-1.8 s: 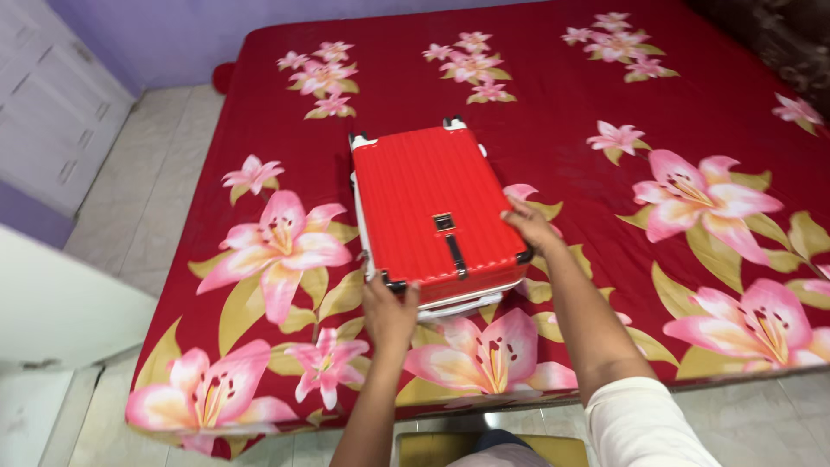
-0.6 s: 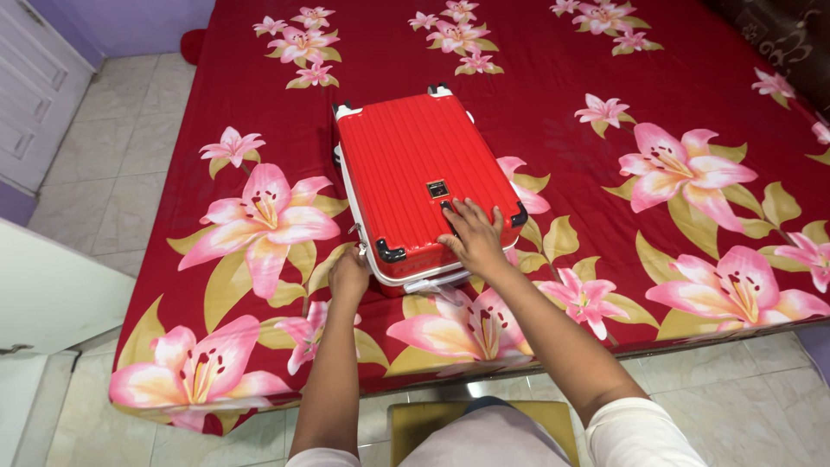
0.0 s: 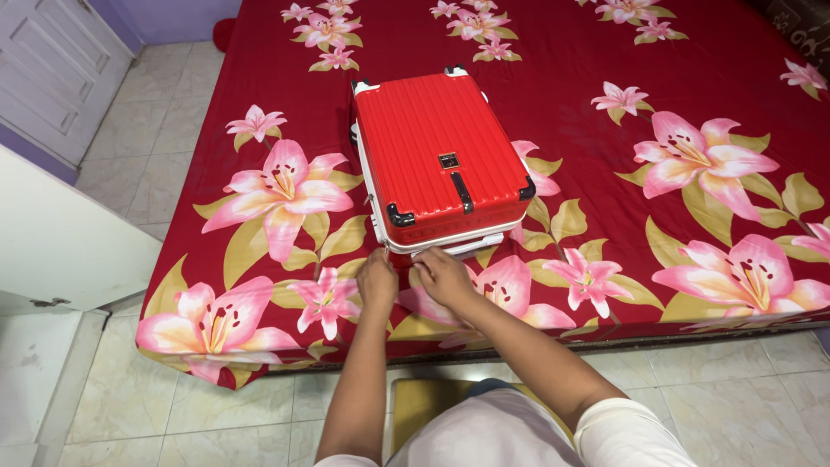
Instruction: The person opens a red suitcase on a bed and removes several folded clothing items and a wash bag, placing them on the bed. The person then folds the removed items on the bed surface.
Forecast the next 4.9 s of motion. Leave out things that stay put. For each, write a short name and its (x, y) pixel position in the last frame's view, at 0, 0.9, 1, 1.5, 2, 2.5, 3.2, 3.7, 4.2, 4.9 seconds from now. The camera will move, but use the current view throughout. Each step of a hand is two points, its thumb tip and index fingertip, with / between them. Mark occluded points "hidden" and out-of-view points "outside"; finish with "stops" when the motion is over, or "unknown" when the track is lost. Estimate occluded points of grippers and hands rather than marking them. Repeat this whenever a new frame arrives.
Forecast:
left hand: (386, 258)/(385, 256) (415, 245)/(397, 215) (426, 240)/(413, 193) (410, 220)/(396, 183) (410, 213)/(404, 177) (492, 218)/(513, 181) (479, 224)/(500, 191) (404, 183)/(389, 168) (340, 197)/(350, 201) (407, 219)/(395, 218)
right hand: (418, 267)/(418, 262) (404, 263)/(412, 268) (404, 263)/(413, 265) (426, 250)/(433, 250) (495, 245)/(499, 244) (494, 243)/(496, 240) (508, 215)/(514, 215) (506, 219)/(516, 207) (463, 214)/(492, 199) (516, 177)/(545, 171)

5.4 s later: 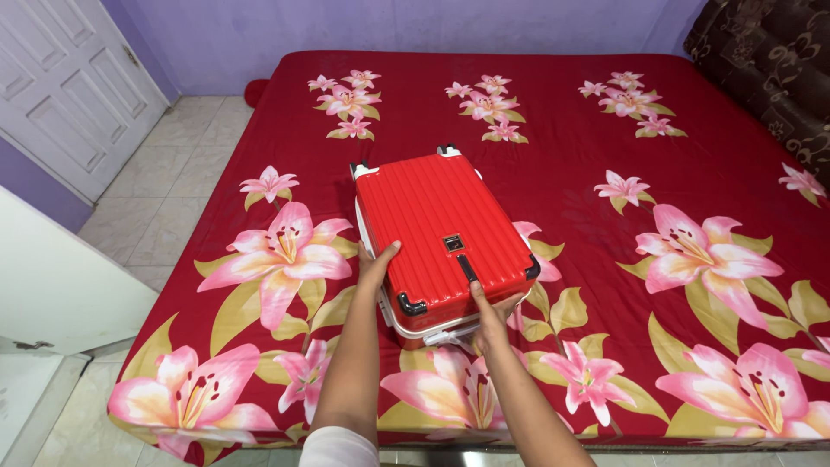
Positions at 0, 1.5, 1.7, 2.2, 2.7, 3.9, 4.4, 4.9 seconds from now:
red hard-shell suitcase: (441, 237) (470, 214) (468, 213) (458, 206) (462, 211) (516, 210) (530, 218) (530, 216)
left hand: (395, 244)/(364, 240) (464, 286)/(455, 281) (455, 282)/(450, 284) (418, 270)/(412, 270) (383, 229)/(367, 218) (451, 298)/(450, 267) (482, 317)/(487, 290) (473, 306)/(481, 287)
right hand: (474, 286)/(520, 295) (550, 229)/(566, 221) (508, 253)/(535, 222) (484, 277)/(471, 241) (473, 287)/(475, 244) (533, 282)/(547, 263) (546, 303)/(548, 302) (518, 314)/(517, 309)

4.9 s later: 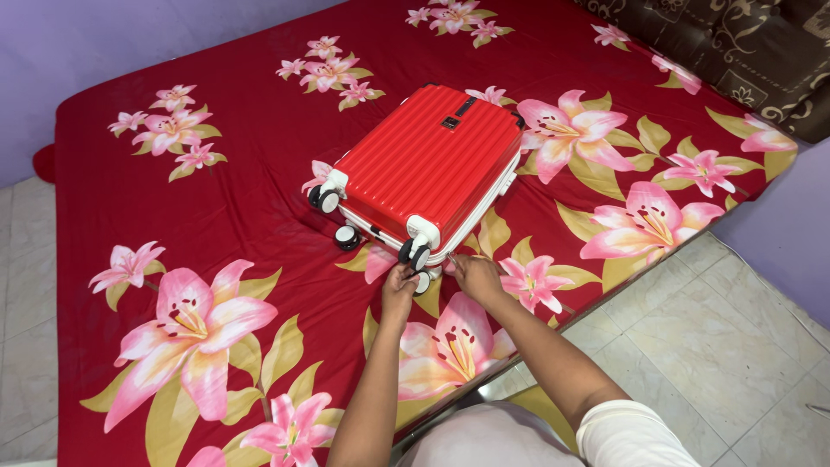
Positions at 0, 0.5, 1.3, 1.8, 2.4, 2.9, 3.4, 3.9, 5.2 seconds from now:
red hard-shell suitcase: (425, 173) (421, 172) (416, 173) (412, 176) (424, 179) (428, 163) (452, 163) (448, 164) (443, 172)
left hand: (415, 282)/(413, 260) (419, 277)/(419, 268) (407, 271)/(405, 271) (371, 253)/(370, 252) (340, 209)/(332, 206) (367, 212)/(364, 219) (410, 247)/(408, 239) (455, 255)/(453, 261) (387, 256)/(382, 258)
right hand: (458, 268)/(455, 264) (429, 278)/(429, 274) (410, 259)/(394, 245) (432, 266)/(414, 249) (422, 273)/(463, 225) (475, 228)/(496, 183) (519, 220)/(531, 174) (465, 236)/(458, 190) (417, 265)/(400, 251)

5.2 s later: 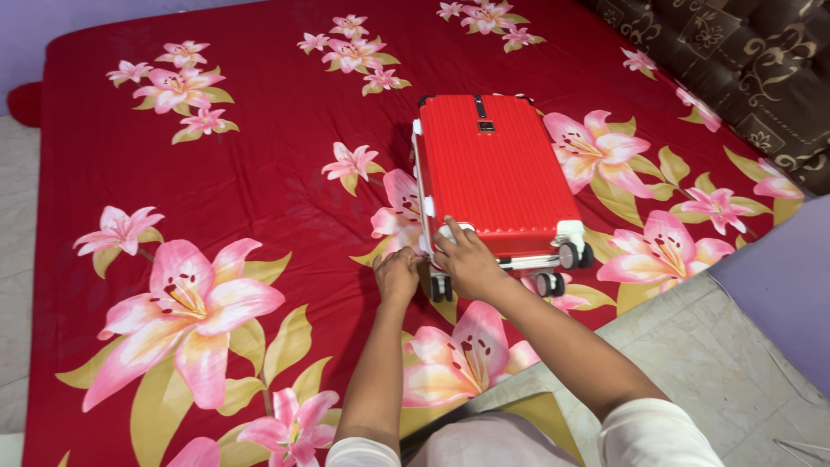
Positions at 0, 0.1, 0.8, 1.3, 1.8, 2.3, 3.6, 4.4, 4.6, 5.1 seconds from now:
red hard-shell suitcase: (493, 182) (495, 183) (496, 186) (498, 178) (506, 176) (501, 182) (503, 191) (481, 220) (461, 222) (451, 232)
left hand: (417, 259)/(412, 260) (418, 255)/(413, 253) (419, 236)/(410, 229) (445, 258)/(431, 238) (455, 208)/(445, 198) (483, 240)/(466, 226) (492, 178)/(466, 163) (389, 231)/(347, 216) (347, 257)/(337, 238) (289, 286)/(308, 279)
right hand: (456, 274)/(440, 258) (461, 278)/(447, 260) (458, 285)/(445, 263) (589, 197)/(581, 196) (587, 211)/(562, 223) (593, 197)/(582, 209) (516, 199)/(536, 155) (465, 272)/(460, 239) (469, 270)/(468, 243) (474, 282)/(476, 263)

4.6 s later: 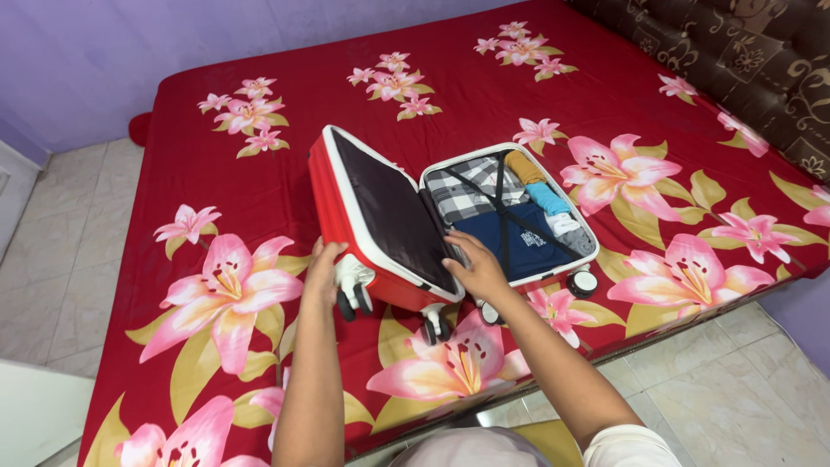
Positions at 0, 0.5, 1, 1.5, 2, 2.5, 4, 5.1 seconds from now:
red hard-shell suitcase: (444, 221) (444, 234) (444, 243) (442, 241) (445, 239) (450, 235) (456, 288) (452, 286)
left hand: (342, 245)/(339, 231) (298, 270)/(317, 268) (321, 298)/(303, 278) (376, 291)/(350, 264) (409, 286)/(392, 256) (465, 272)/(450, 244) (373, 388)/(364, 369) (374, 384)/(360, 365)
right hand: (446, 262)/(447, 238) (464, 281)/(467, 264) (457, 278)/(460, 261) (406, 295)/(410, 264) (467, 264)/(471, 242) (517, 261)/(529, 243) (508, 326)/(518, 311) (512, 328)/(515, 305)

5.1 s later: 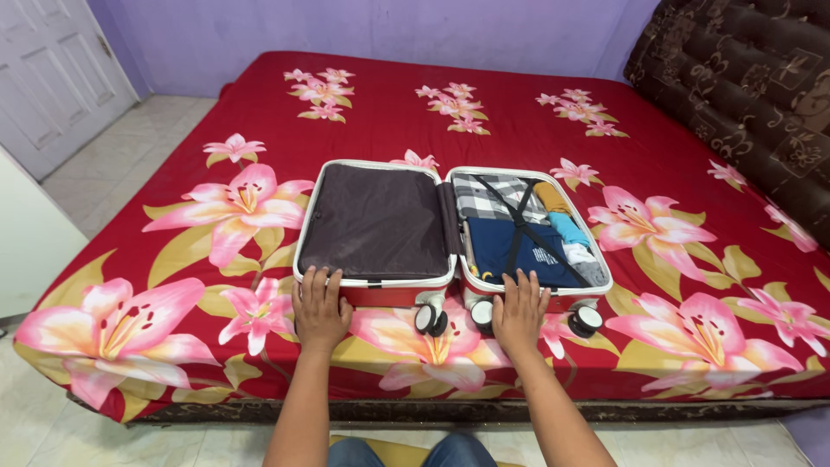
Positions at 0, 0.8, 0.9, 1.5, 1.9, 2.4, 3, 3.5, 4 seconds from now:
left hand: (342, 299)/(337, 270) (335, 252)/(324, 230) (339, 256)/(325, 231) (330, 252)/(316, 229) (321, 249)/(297, 227) (319, 250)/(298, 231) (298, 236)/(308, 233) (298, 251)/(313, 247) (309, 255)/(314, 240)
right hand: (496, 298)/(507, 275) (439, 253)/(446, 233) (395, 241)/(405, 213) (350, 234)/(356, 218) (317, 221)/(317, 215) (322, 224)/(320, 223) (319, 253)/(310, 251) (320, 260)/(318, 260) (336, 272)/(330, 272)

